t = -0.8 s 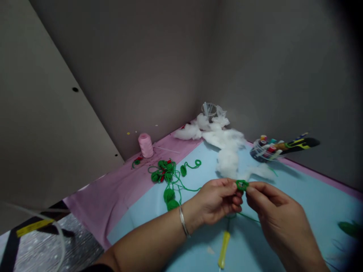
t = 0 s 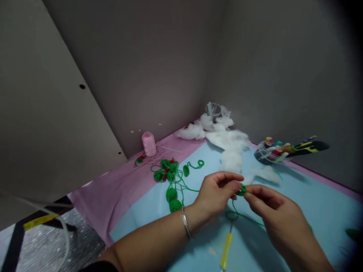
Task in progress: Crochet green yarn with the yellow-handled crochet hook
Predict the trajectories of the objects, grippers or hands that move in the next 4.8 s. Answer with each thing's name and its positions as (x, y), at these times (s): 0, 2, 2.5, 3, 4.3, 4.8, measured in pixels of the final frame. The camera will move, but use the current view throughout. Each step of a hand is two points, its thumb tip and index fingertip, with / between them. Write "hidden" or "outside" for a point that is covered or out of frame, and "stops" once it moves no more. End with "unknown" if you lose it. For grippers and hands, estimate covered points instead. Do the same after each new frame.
green yarn strand with crochet loop: (242, 190) (229, 190) (236, 192) (233, 185) (243, 188) (243, 187)
short green yarn scrap: hidden hidden hidden (256, 193) (277, 190) (277, 190)
left hand: (245, 185)/(244, 181) (239, 186)/(229, 180) (246, 188)/(232, 179) (244, 184)/(230, 176) (257, 191)/(244, 192) (257, 193)/(242, 187)

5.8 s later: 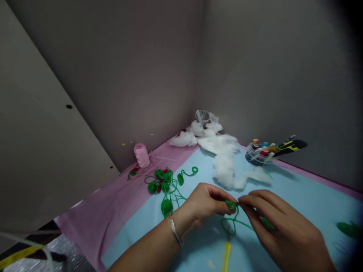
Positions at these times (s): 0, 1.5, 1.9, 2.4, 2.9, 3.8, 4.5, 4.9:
green yarn strand with crochet loop: (232, 205) (229, 198) (230, 199) (230, 195) (237, 202) (239, 208) (237, 199) (238, 199)
left hand: (245, 214)/(237, 205) (248, 209)/(236, 201) (243, 207)/(234, 199) (239, 199)/(231, 190) (247, 212)/(228, 198) (251, 210)/(236, 206) (245, 200)/(233, 202) (247, 197)/(231, 200)
right hand: (246, 206)/(240, 204) (247, 207)/(243, 209) (253, 212)/(248, 219) (252, 204)/(243, 197) (246, 202)/(245, 209) (240, 209)/(241, 209) (248, 200)/(239, 189) (253, 195)/(247, 197)

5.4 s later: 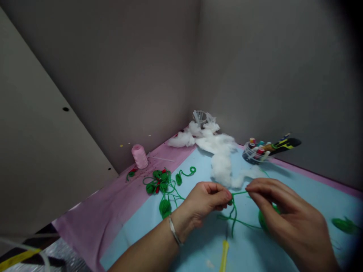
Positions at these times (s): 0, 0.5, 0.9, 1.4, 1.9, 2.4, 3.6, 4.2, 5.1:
green yarn strand with crochet loop: (233, 198) (227, 189) (230, 190) (232, 195) (229, 197) (225, 194) (227, 195) (230, 194) (225, 195)
left hand: (242, 197)/(228, 200) (231, 189)/(223, 191) (236, 193)/(227, 195) (245, 211)/(230, 203) (247, 212)/(230, 205) (237, 205)/(224, 196) (238, 205)/(227, 196) (229, 196)/(230, 198) (224, 195)/(223, 191)
right hand: (252, 192)/(247, 194) (236, 191)/(231, 183) (234, 196)/(231, 199) (240, 201)/(236, 200) (249, 201)/(241, 207) (234, 205)/(234, 210) (231, 191)/(235, 199) (233, 198)/(232, 198) (222, 194)/(224, 195)

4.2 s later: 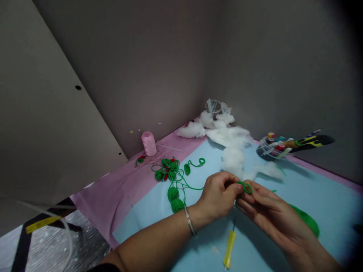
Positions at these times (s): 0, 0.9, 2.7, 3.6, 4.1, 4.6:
green yarn strand with crochet loop: (244, 187) (238, 187) (240, 191) (230, 173) (239, 178) (241, 181)
left hand: (242, 188)/(243, 190) (236, 187)/(235, 183) (247, 183)/(237, 192) (234, 168)/(226, 176) (246, 180)/(234, 183) (253, 189)/(239, 184)
right hand: (249, 191)/(245, 191) (236, 186)/(236, 187) (237, 196)/(239, 189) (241, 190)/(241, 185) (244, 187)/(242, 187) (244, 192)/(239, 193)

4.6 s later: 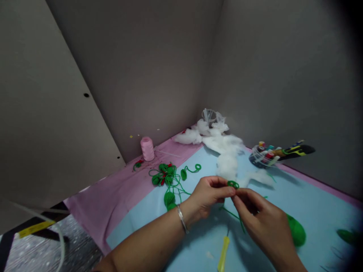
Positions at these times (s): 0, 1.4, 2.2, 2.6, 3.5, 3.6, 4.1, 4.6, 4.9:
green yarn strand with crochet loop: (233, 185) (232, 190) (233, 189) (232, 191) (232, 191) (231, 190) (233, 189) (231, 187) (238, 193)
left hand: (244, 192)/(232, 188) (242, 200)/(233, 191) (241, 185)/(231, 193) (244, 203)/(233, 191) (241, 195)/(229, 193) (241, 198)/(230, 192) (236, 186)/(226, 191) (227, 183)/(227, 186) (238, 191)/(237, 196)
right hand: (236, 196)/(232, 197) (241, 198)/(235, 197) (236, 200)/(228, 202) (240, 199)/(233, 201) (237, 203)/(230, 206) (242, 202)/(233, 202) (242, 201)/(236, 200) (234, 197)/(238, 179) (241, 195)/(239, 193)

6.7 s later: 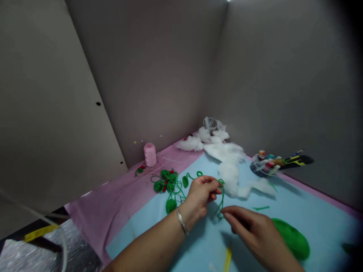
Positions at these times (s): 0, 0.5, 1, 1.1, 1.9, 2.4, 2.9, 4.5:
yellow-handled crochet hook: (227, 261) (221, 271) (268, 239) (287, 226) outside outside outside outside
green yarn strand with crochet loop: (221, 184) (214, 178) (216, 178) (218, 178) (344, 212) (334, 221) (330, 225) (346, 245)
left hand: (224, 181)/(215, 181) (212, 176)/(209, 175) (216, 177)/(211, 177) (223, 180)/(214, 177) (328, 221)/(356, 236) (320, 217)/(326, 217) (312, 210)/(311, 213) unknown
right hand: (226, 213)/(222, 219) (222, 243)/(219, 251) unknown

